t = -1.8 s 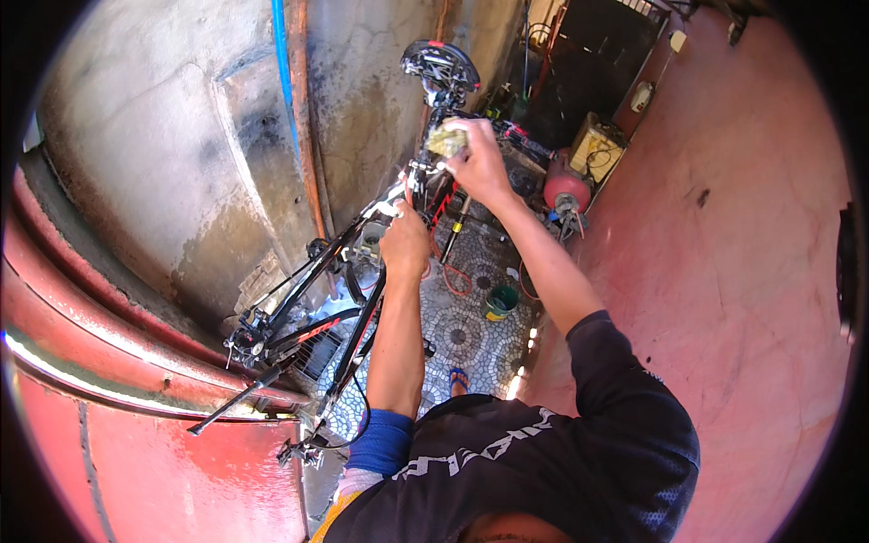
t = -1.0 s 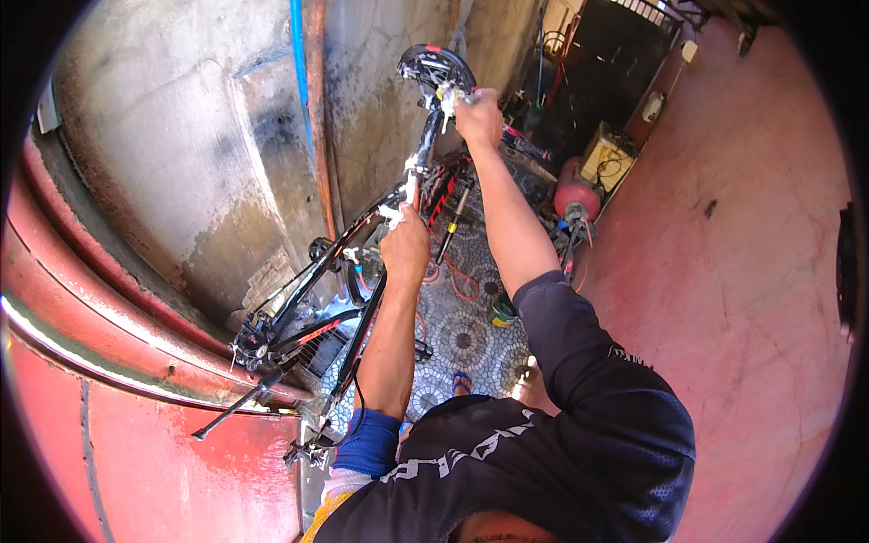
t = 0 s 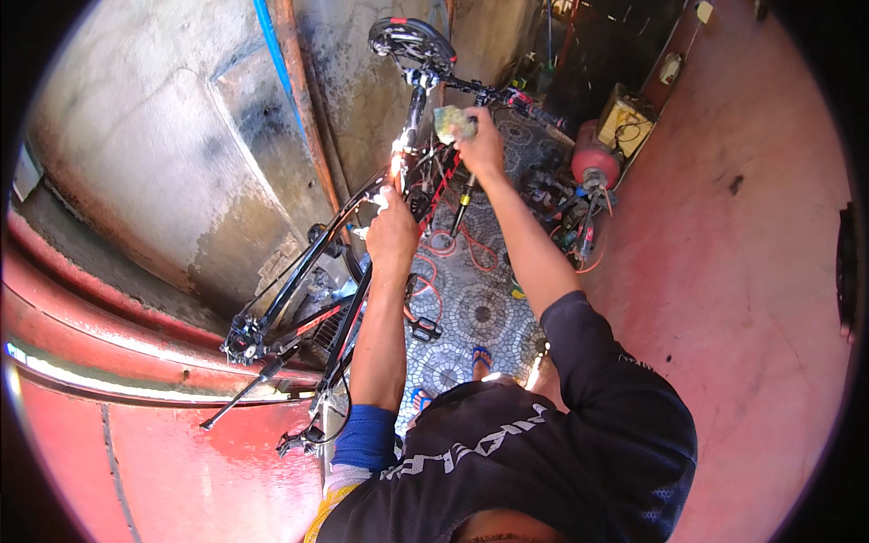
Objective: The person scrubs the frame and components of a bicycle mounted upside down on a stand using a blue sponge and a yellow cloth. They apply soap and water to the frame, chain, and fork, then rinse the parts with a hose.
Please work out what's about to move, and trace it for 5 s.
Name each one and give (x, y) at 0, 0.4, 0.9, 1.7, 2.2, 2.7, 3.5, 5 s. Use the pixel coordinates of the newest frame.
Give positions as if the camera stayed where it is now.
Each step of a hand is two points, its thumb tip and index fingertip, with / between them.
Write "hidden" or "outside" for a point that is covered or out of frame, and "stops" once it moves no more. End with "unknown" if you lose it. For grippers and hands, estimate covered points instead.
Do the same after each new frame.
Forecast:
yellow-green sponge: (452, 124) (436, 148) (428, 145) (414, 138) (415, 113) (414, 127) (393, 49) (377, 28)
orange water hose: (398, 179) (395, 188) (394, 185) (377, 199) (380, 198) (383, 193) (371, 193) (393, 182)
left hand: (401, 210)/(385, 197) (403, 217)/(385, 210) (400, 209)/(384, 207) (384, 215)/(380, 228) (387, 210)/(375, 222) (388, 211)/(375, 214) (382, 212)/(368, 204) (399, 201)/(387, 201)
right hand: (450, 123)/(459, 112) (427, 152)/(430, 147) (434, 163)/(429, 147) (420, 137)/(409, 138) (409, 105)/(398, 120) (417, 119)/(417, 107) (421, 63)/(399, 42) (398, 69)/(402, 64)

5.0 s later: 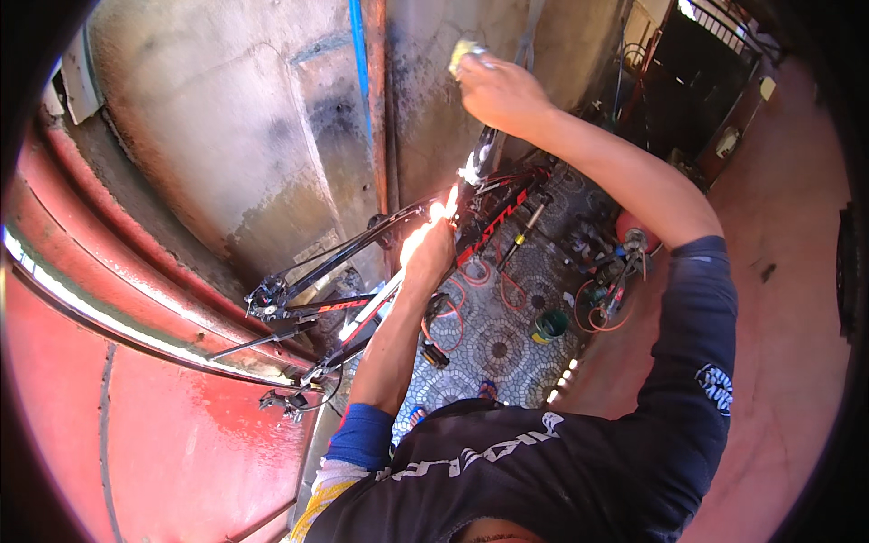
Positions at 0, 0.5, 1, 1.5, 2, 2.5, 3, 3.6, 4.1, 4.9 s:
yellow-green sponge: (466, 56) (531, 88) (514, 277) (490, 271) (456, 273) (426, 272) (441, 274) (454, 192) (455, 184) (461, 209)
orange water hose: (449, 206) (456, 204) (442, 207) (477, 249) (457, 235) (428, 238) (408, 237) (424, 234) (429, 234) (434, 233)
left hand: (451, 226)/(439, 222) (456, 224)/(442, 220) (451, 224)/(435, 229) (483, 272)/(464, 262) (425, 270)/(404, 250) (419, 275)/(416, 251) (419, 260)/(409, 260) (433, 247)/(424, 261) (440, 248)/(433, 259) (446, 248)/(436, 254)
right hand: (478, 101)/(482, 97) (524, 117)/(518, 103) (523, 270)/(517, 262) (493, 253)/(482, 260) (456, 248)/(450, 243) (420, 259)/(416, 243) (438, 273)/(428, 259) (461, 207)/(459, 205) (464, 203)/(463, 201) (473, 223)/(468, 213)

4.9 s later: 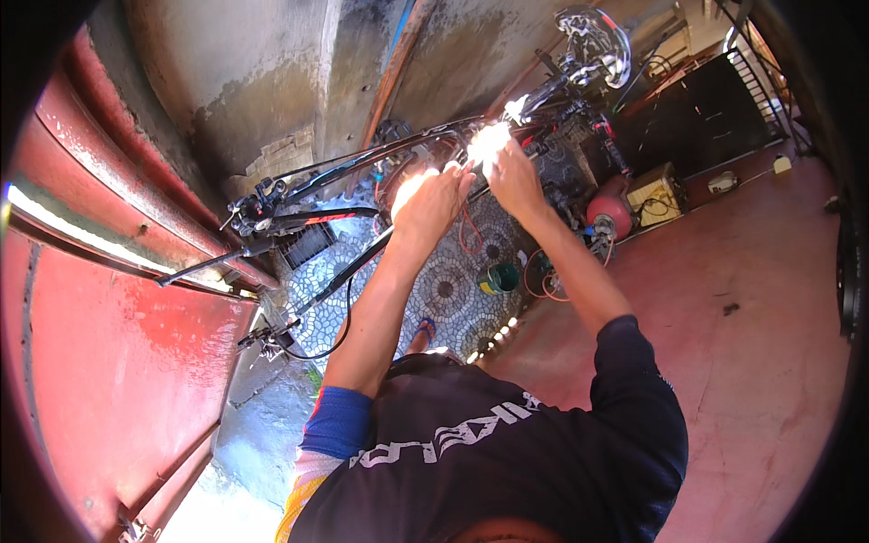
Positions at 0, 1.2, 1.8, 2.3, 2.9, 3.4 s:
yellow-green sponge: (489, 141) (464, 109) (459, 139) (470, 160) (474, 241) (433, 223)
orange water hose: (464, 157) (456, 152) (455, 160) (465, 163) (454, 175) (446, 172)
left hand: (475, 177)/(456, 180) (465, 180)/(445, 189) (463, 180)/(444, 190) (467, 180)/(448, 185) (462, 190)/(435, 200) (456, 187)/(425, 207)
right hand: (498, 160)/(496, 148) (458, 123)/(458, 118) (469, 143)/(463, 131) (477, 164)/(483, 151) (480, 241)/(475, 227) (427, 211)/(427, 197)

